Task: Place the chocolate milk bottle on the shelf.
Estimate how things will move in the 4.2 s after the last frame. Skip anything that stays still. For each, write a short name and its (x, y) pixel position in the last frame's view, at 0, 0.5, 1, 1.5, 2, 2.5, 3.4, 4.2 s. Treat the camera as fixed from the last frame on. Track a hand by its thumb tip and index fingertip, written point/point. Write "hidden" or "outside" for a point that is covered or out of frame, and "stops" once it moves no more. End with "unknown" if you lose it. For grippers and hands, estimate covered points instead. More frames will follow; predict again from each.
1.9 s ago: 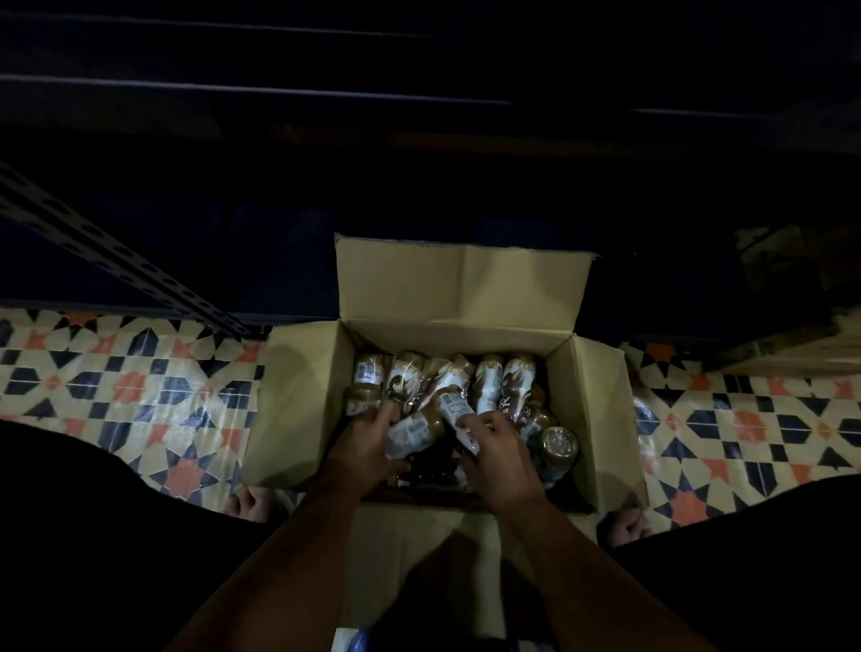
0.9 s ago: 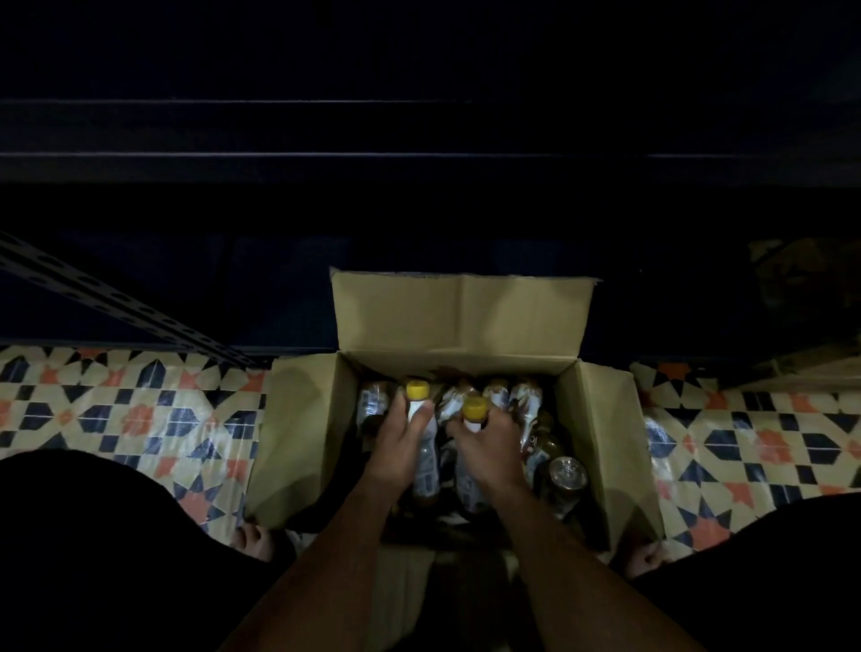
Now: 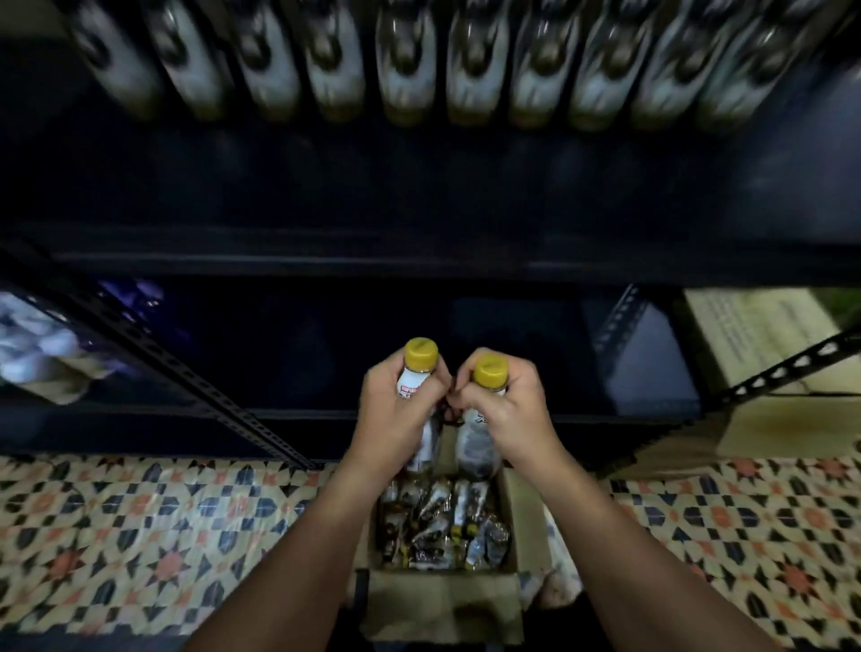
yellow-capped chocolate milk bottle: (418, 403) (411, 46) (423, 54) (430, 36) (435, 54) (433, 60) (440, 55) (838, 78)
yellow-capped chocolate milk bottle: (482, 417) (539, 75) (514, 58) (515, 28) (514, 59) (514, 63) (534, 66) outside
left hand: (445, 381)/(446, 386) outside (459, 5)/outside outside (462, 102)/(417, 9) (460, 115)/(428, 36) (465, 110)/outside outside
right hand: (454, 395)/(458, 394) (490, 9)/(500, 30) (487, 1)/(488, 20) outside (482, 148)/(518, 44) (470, 144)/(513, 55) (489, 140)/(534, 56) (839, 162)/outside

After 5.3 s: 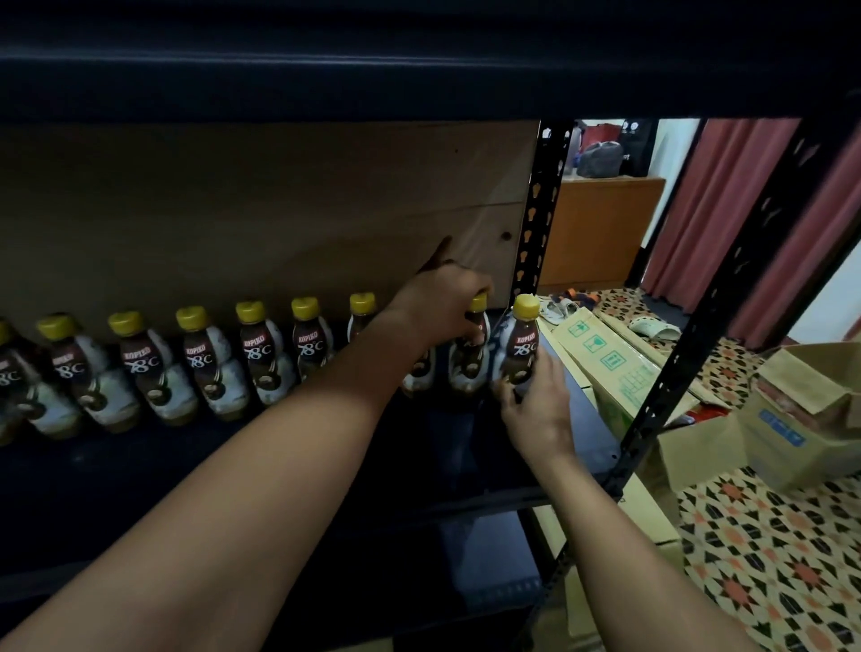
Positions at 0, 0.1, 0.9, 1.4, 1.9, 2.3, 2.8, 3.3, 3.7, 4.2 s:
yellow-capped chocolate milk bottle: (517, 350) (513, 345) (508, 339) (508, 337) (507, 337) (506, 337) (507, 336) (508, 335) (509, 336) (470, 359)
left hand: (481, 338)/(482, 296) (481, 334)/(481, 291) (476, 329)/(490, 278) (470, 329)/(484, 278) (473, 334)/(483, 271) (429, 326)/(442, 288) (468, 330)/(467, 291) (472, 317)/(477, 285) (467, 324)/(480, 262) (291, 592)/(292, 578)
right hand: (507, 385)/(521, 346) (503, 378)/(519, 340) (496, 376)/(527, 326) (495, 374)/(527, 323) (491, 374)/(530, 325) (494, 374)/(527, 325) (494, 374)/(529, 326) (497, 374)/(532, 326) (490, 377)/(544, 333) (324, 586)/(336, 557)

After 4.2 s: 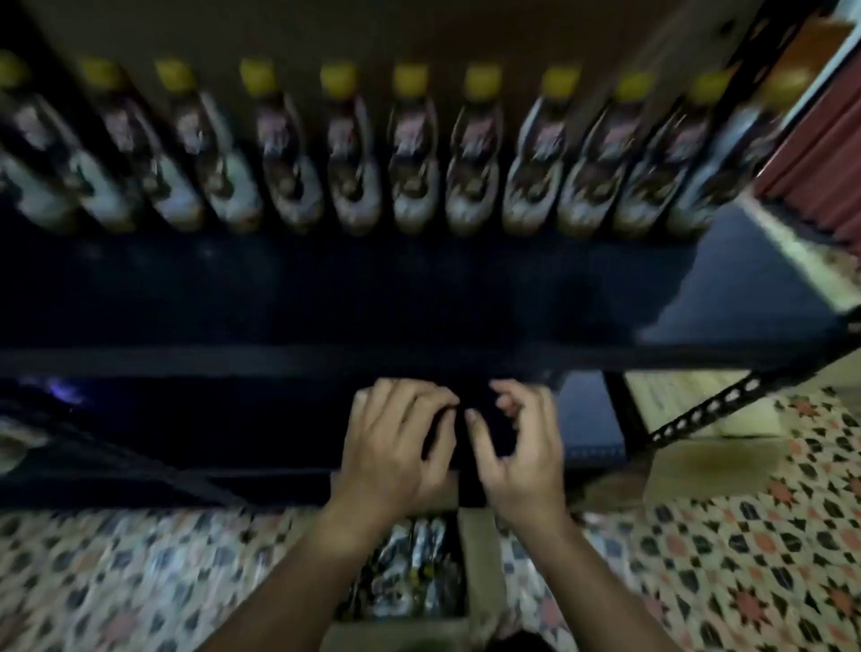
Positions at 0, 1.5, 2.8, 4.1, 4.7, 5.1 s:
yellow-capped chocolate milk bottle: hidden hidden (368, 551) (236, 261) (257, 197) (253, 192)
yellow-capped chocolate milk bottle: hidden hidden (394, 551) (278, 261) (321, 204) (312, 197)
left hand: (446, 409)/(448, 396) (356, 589)/(337, 566) (378, 528)/(380, 531) (256, 192)/(271, 209) (286, 148)/(288, 152) (274, 140)/(266, 129)
right hand: (476, 409)/(492, 384) (413, 579)/(407, 554) (388, 520)/(391, 529) (252, 143)/(275, 199) (291, 120)/(310, 143) (282, 122)/(312, 135)

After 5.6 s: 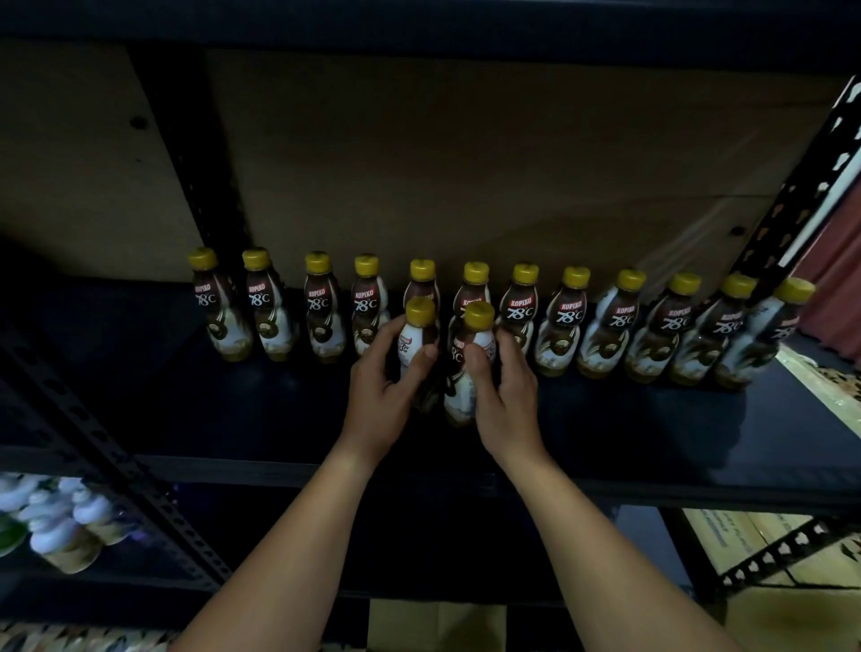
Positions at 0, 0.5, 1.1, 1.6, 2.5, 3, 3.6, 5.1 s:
yellow-capped chocolate milk bottle: (418, 355) (419, 356) (419, 357) (371, 368) (204, 347) (201, 347) (200, 346) (180, 343)
yellow-capped chocolate milk bottle: (468, 363) (470, 363) (477, 361) (436, 365) (262, 350) (258, 349) (258, 349) (237, 340)
left hand: (427, 346)/(422, 318) (429, 376)/(410, 337) (437, 385)/(415, 343) (391, 394)/(370, 352) (216, 374)/(172, 337) (215, 377)/(164, 342) (214, 382)/(158, 342) (300, 533)/(286, 512)
right hand: (471, 345)/(470, 329) (450, 374)/(473, 340) (451, 396)/(484, 337) (403, 408)/(422, 367) (222, 398)/(260, 330) (226, 403)/(265, 336) (224, 402)/(265, 337) (369, 525)/(372, 496)

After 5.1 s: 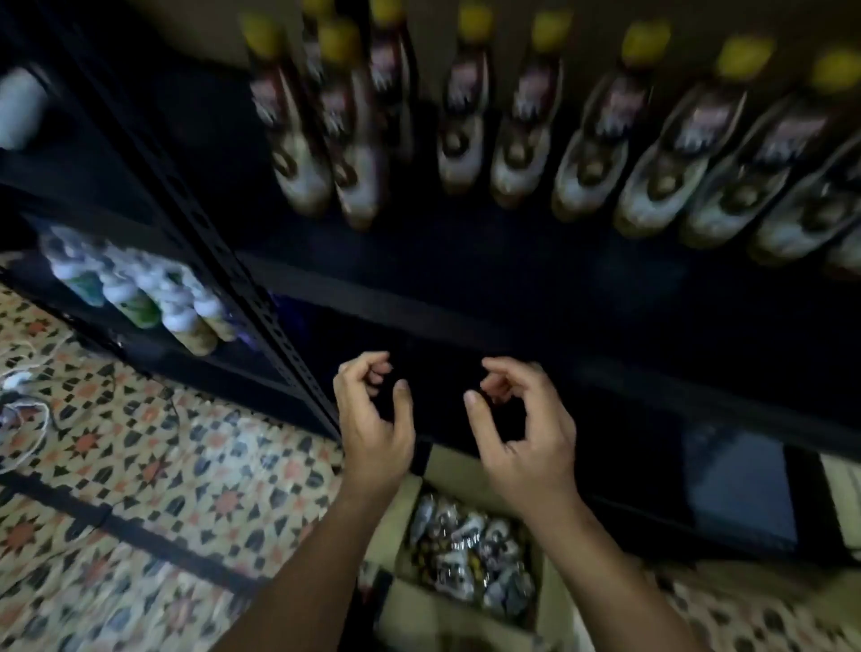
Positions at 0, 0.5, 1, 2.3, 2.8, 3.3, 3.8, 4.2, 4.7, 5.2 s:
yellow-capped chocolate milk bottle: hidden hidden hidden (438, 526) (469, 522) (516, 488) (619, 273) (600, 211) (597, 187) (580, 188)
yellow-capped chocolate milk bottle: hidden hidden hidden (498, 547) (499, 540) (557, 509) (743, 303) (719, 251) (723, 230) (704, 227)
left hand: (397, 379)/(387, 355) (436, 542)/(433, 512) (424, 553)/(409, 532) (444, 521)/(436, 511) (472, 498)/(474, 492) (520, 454)/(533, 439) (651, 179)/(657, 159) (616, 140)/(632, 158) (631, 116)/(632, 119) (606, 248)/(572, 169)
right hand: (479, 393)/(490, 363) (488, 558)/(492, 541) (475, 585)/(477, 552) (497, 533)/(507, 525) (505, 519)/(505, 517) (543, 466)/(549, 479) (754, 186)/(746, 214) (729, 170)/(734, 189) (696, 176)/(752, 153) (620, 272)/(703, 219)

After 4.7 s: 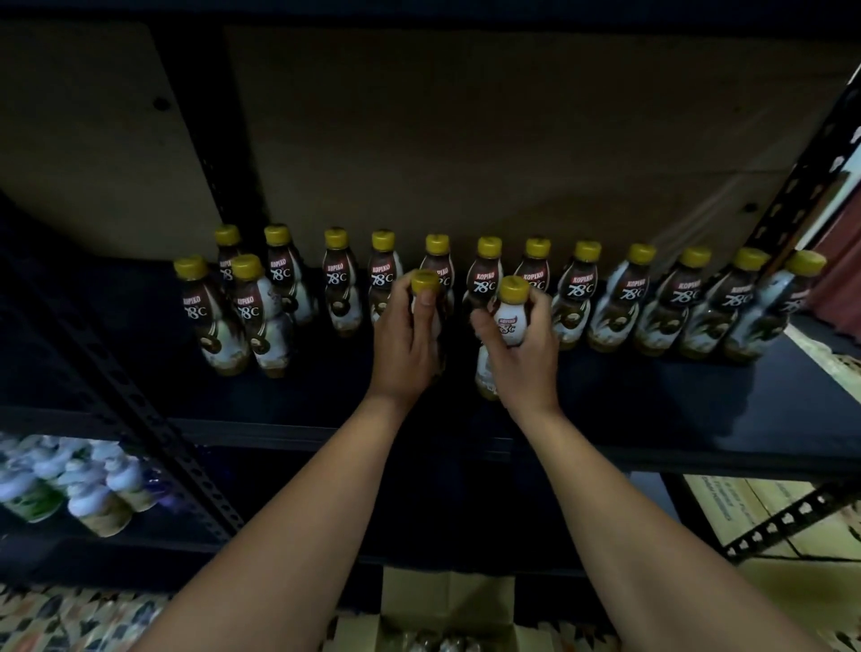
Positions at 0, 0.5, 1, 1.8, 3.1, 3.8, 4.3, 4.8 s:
yellow-capped chocolate milk bottle: (425, 327) (423, 324) (431, 326) (430, 325) (327, 322) stops
yellow-capped chocolate milk bottle: (502, 339) (503, 334) (499, 332) (499, 330) (376, 322) stops
left hand: (429, 289)/(435, 286) (449, 358)/(415, 313) (451, 370)/(427, 327) (452, 363)/(418, 321) (348, 356)/(306, 321) (348, 356)/(305, 324) (346, 356)/(304, 324) (376, 453)/(365, 451)
right hand: (476, 313)/(503, 295) (463, 371)/(502, 329) (466, 374)/(501, 328) (469, 370)/(497, 328) (359, 369)/(387, 322) (359, 370)/(389, 326) (359, 371)/(394, 319) (422, 485)/(434, 458)

